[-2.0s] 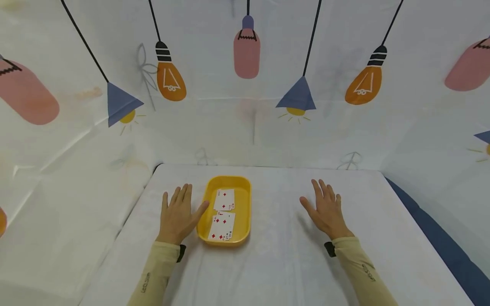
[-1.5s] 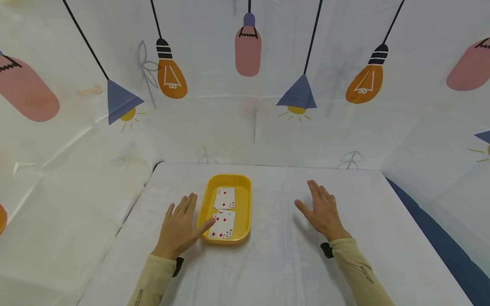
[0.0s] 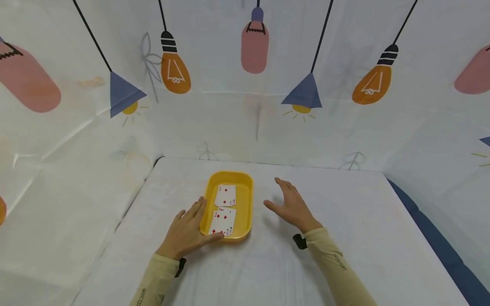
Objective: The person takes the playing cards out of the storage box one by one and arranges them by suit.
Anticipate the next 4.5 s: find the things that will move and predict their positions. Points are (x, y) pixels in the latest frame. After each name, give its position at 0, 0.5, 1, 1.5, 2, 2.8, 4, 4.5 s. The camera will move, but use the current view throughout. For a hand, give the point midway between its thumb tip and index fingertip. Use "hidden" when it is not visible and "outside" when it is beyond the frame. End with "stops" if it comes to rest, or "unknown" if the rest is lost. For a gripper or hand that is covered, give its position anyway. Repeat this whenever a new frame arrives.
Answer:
right hand: (271, 191) (256, 194) (241, 195) (232, 194) (226, 194) stops

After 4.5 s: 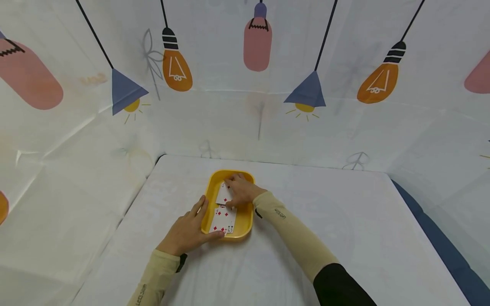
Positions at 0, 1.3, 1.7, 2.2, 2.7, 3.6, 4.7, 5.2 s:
two of diamonds card: (226, 194) (234, 189) (245, 185) (258, 182) (266, 188) (279, 200) stops
right hand: (224, 194) (232, 189) (243, 185) (257, 182) (266, 187) (277, 202) (275, 195) (269, 188)

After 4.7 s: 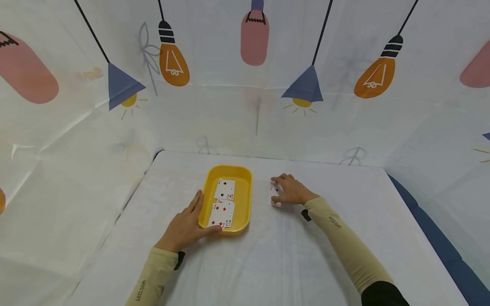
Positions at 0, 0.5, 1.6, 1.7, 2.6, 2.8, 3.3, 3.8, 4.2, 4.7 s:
right hand: (272, 190) (267, 183) (240, 181) (238, 181) (224, 186) (223, 187) stops

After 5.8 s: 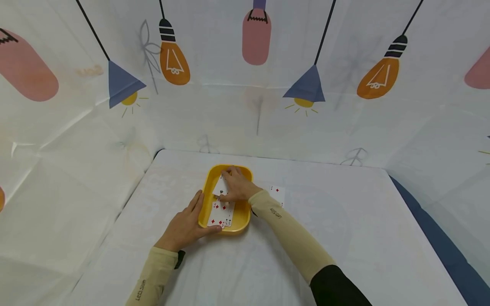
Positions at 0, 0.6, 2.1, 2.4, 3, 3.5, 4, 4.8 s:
two of spades card: (222, 185) (223, 187) (244, 186) (258, 185) (281, 190) (293, 196) (296, 199) (296, 199)
right hand: (219, 185) (220, 187) (242, 187) (254, 185) (281, 189) (293, 196) (295, 200) (292, 198)

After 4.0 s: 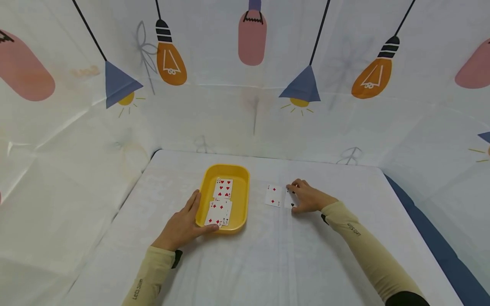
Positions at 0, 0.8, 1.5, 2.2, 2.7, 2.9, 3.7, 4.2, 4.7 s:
right hand: (291, 199) (288, 197) (261, 189) (236, 188) (230, 185) (229, 185) (226, 187) stops

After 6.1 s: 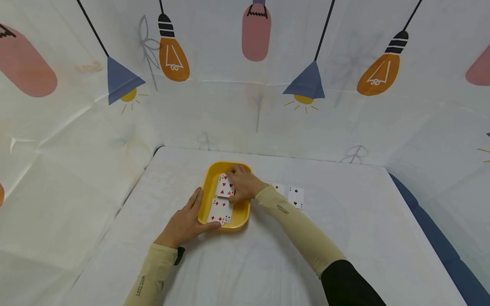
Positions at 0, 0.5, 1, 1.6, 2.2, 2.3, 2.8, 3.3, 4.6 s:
six of hearts card: (226, 185) (227, 187) (229, 187) (240, 184) (257, 183) (261, 182) (279, 187) (295, 190) (315, 201)
right hand: (226, 188) (228, 189) (228, 189) (239, 186) (259, 183) (263, 182) (283, 187) (299, 192) (320, 204)

